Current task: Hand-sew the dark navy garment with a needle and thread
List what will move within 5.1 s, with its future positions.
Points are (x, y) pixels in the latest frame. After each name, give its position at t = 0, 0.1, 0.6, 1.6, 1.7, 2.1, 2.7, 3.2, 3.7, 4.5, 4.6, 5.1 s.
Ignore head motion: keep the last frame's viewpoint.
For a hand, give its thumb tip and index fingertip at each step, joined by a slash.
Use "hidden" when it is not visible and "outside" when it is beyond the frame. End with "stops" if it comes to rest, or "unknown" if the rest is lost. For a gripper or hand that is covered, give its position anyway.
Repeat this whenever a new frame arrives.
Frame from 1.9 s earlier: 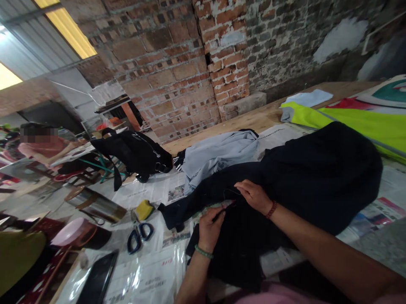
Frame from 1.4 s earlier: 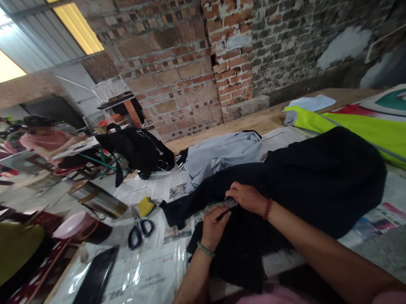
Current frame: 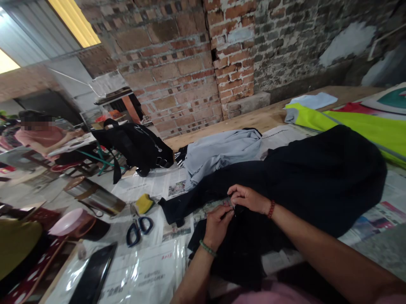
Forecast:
dark navy garment: (279, 193) (279, 194) (279, 195) (279, 195) (279, 194) (273, 202) (274, 200) (278, 199) (277, 199) (279, 199) (277, 198) (271, 197)
sewing needle with thread: (232, 205) (231, 205) (223, 203) (233, 194) (234, 192) (234, 158) (230, 178) (223, 208) (223, 209) (229, 194) (229, 181) (222, 203)
left hand: (233, 212)/(236, 210) (231, 210)/(234, 208) (224, 205)/(226, 208) (226, 206)/(227, 212) (225, 206)/(226, 211) (223, 211)/(222, 208) (218, 208)/(216, 206) (218, 209)/(217, 205) (220, 211)/(222, 207) (218, 211)/(225, 210) (217, 211)/(225, 209) (214, 210)/(218, 204)
right hand: (232, 202)/(228, 196) (231, 204)/(226, 198) (232, 209)/(226, 202) (235, 187)/(235, 190) (238, 182)/(238, 184) (238, 157)/(238, 154) (233, 180)/(231, 179) (226, 213)/(226, 216) (228, 213)/(227, 217) (234, 197)/(229, 197) (234, 186)/(227, 184) (228, 196)/(223, 190)

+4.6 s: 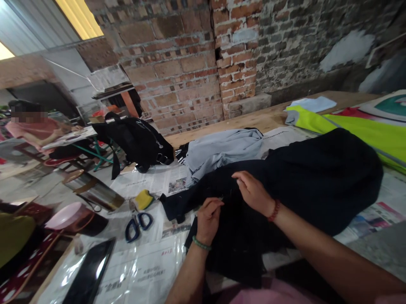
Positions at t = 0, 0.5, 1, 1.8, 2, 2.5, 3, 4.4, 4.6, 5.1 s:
sewing needle with thread: (232, 177) (224, 199) (222, 203) (227, 193) (230, 192) (234, 179) (231, 145) (222, 197) stops
left hand: (219, 207)/(227, 206) (216, 206)/(220, 201) (219, 209)/(224, 203) (221, 206)/(222, 204) (221, 205)/(223, 203) (217, 202)/(212, 195) (215, 202)/(214, 200) (219, 202)/(219, 200) stops
right hand: (238, 183)/(230, 180) (230, 193)/(225, 186) (225, 202)/(223, 203) (231, 187)/(232, 190) (232, 186)/(233, 188) (235, 176)/(236, 176) (229, 149)/(230, 148) (228, 196)/(221, 201) stops

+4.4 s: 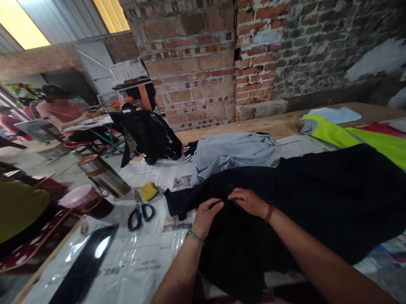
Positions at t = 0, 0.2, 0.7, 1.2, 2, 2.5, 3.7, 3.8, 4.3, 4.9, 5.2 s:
dark navy garment: (285, 205) (285, 206) (285, 205) (285, 205) (286, 205) (286, 205) (286, 206) (286, 205) (279, 213) (284, 206) (285, 205)
sewing needle with thread: (227, 199) (226, 200) (227, 200) (225, 202) (227, 202) (226, 202) (232, 183) (229, 177) (230, 154) (229, 178) (241, 179)
left hand: (224, 204)/(224, 202) (224, 204)/(224, 203) (224, 204)/(224, 204) (226, 205)/(226, 205) (223, 201)/(222, 203) (225, 204)/(226, 204) (226, 206)/(225, 204) (225, 207)/(223, 201) (218, 205)/(215, 194) (215, 201)/(212, 198) (217, 201)/(214, 199)
right hand: (234, 200)/(226, 203) (233, 200)/(226, 205) (233, 201)/(228, 204) (231, 203)/(226, 207) (234, 204)/(228, 196) (229, 204)/(226, 204) (235, 181)/(233, 185) (232, 175)/(230, 178) (231, 154)/(231, 153) (232, 186)/(231, 188) (243, 187)/(241, 189)

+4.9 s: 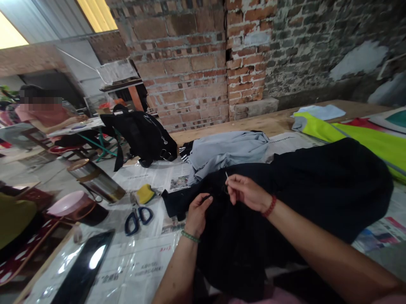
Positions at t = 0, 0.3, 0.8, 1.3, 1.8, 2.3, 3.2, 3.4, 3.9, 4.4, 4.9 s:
sewing needle with thread: (226, 176) (238, 175) (239, 148) (220, 203) (223, 204) (228, 206) (227, 196) (226, 198) (227, 196) (230, 189) (233, 169)
left hand: (213, 199)/(211, 196) (215, 199)/(212, 198) (215, 199)/(212, 198) (214, 199)/(212, 196) (221, 204)/(221, 201) (227, 209)/(230, 207) (220, 203)/(224, 200) (221, 204)/(224, 200) (224, 203)/(223, 197) (224, 200)/(223, 199) (219, 197)/(218, 197)
right hand: (230, 183)/(228, 185) (240, 184)/(238, 185) (239, 148)/(240, 147) (225, 209)/(223, 213) (226, 207)/(227, 213) (231, 206)/(229, 204) (228, 198)/(225, 195) (228, 198)/(227, 198) (229, 194)/(227, 194) (231, 185)/(231, 187) (235, 171)/(235, 168)

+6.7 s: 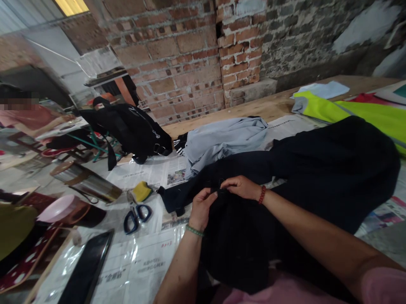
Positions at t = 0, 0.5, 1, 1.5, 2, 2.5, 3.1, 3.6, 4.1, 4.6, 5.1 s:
sewing needle with thread: (220, 188) (221, 191) (221, 189) (220, 188) (220, 187) (220, 193) (215, 191) (218, 164) (222, 155) (222, 186) (223, 193)
right hand: (228, 190)/(219, 190) (227, 190)/(221, 193) (230, 181)/(221, 179) (223, 193)/(221, 192) (224, 186)/(224, 189) (222, 191)/(222, 193) (222, 199)/(216, 202) (221, 163)/(221, 162) (223, 154)/(223, 155) (228, 189)/(225, 190) (231, 196)/(228, 201)

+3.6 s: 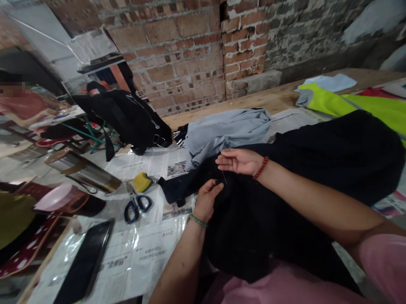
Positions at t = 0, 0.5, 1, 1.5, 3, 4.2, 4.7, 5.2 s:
sewing needle with thread: (220, 155) (225, 146) (223, 177) (224, 184) (227, 178) (226, 158) (230, 143) (226, 145)
left hand: (224, 185)/(222, 186) (221, 183)/(218, 184) (217, 183)/(215, 180) (218, 183)/(215, 181) (224, 186)/(220, 178) (227, 189)/(227, 182) stops
right hand: (223, 154)/(223, 153) (226, 144)/(226, 145) (230, 180)/(227, 181) (233, 188)/(229, 192) (225, 177)/(226, 178) (229, 162)/(227, 160) (233, 141)/(234, 141) (228, 145)/(225, 145)

